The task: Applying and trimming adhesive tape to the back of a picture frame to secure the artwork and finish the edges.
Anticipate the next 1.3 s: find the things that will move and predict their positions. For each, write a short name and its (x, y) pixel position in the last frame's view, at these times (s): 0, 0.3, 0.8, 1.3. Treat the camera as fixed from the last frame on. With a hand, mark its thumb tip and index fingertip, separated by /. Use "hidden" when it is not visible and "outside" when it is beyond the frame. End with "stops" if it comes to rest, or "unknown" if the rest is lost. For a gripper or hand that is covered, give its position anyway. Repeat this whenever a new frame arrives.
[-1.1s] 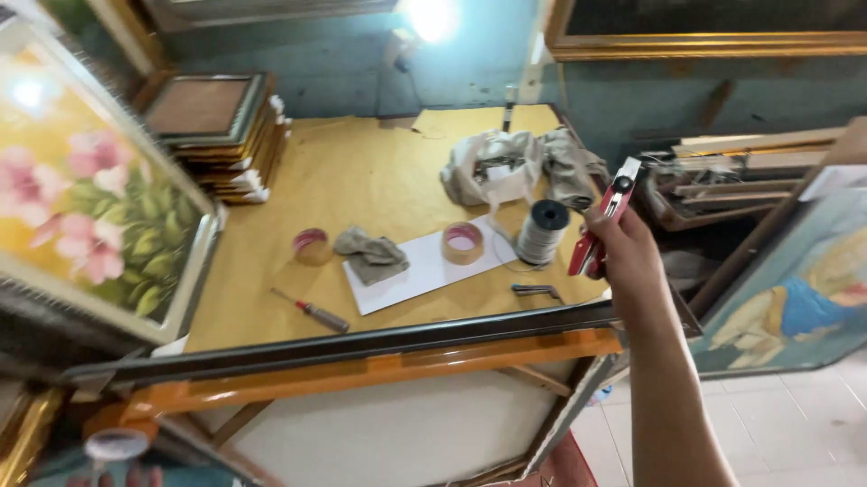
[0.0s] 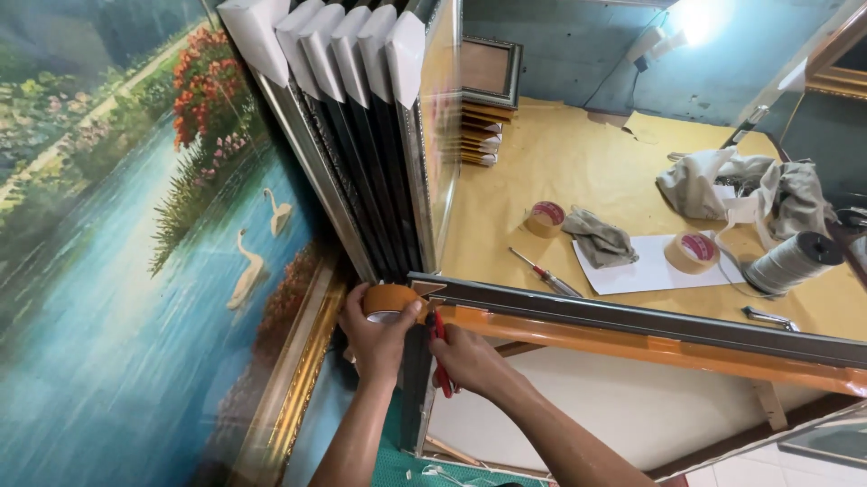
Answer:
red utility knife: (440, 352) (436, 353) (474, 341) (516, 371)
orange-brown tape roll: (390, 303) (388, 305) (419, 323) (483, 346)
left hand: (419, 304)/(370, 285) (416, 307)/(364, 290) (383, 309)/(417, 321) (421, 310)/(421, 318)
right hand: (429, 345)/(431, 357) (429, 355)/(430, 366) (437, 364)/(451, 326) (490, 353)/(492, 341)

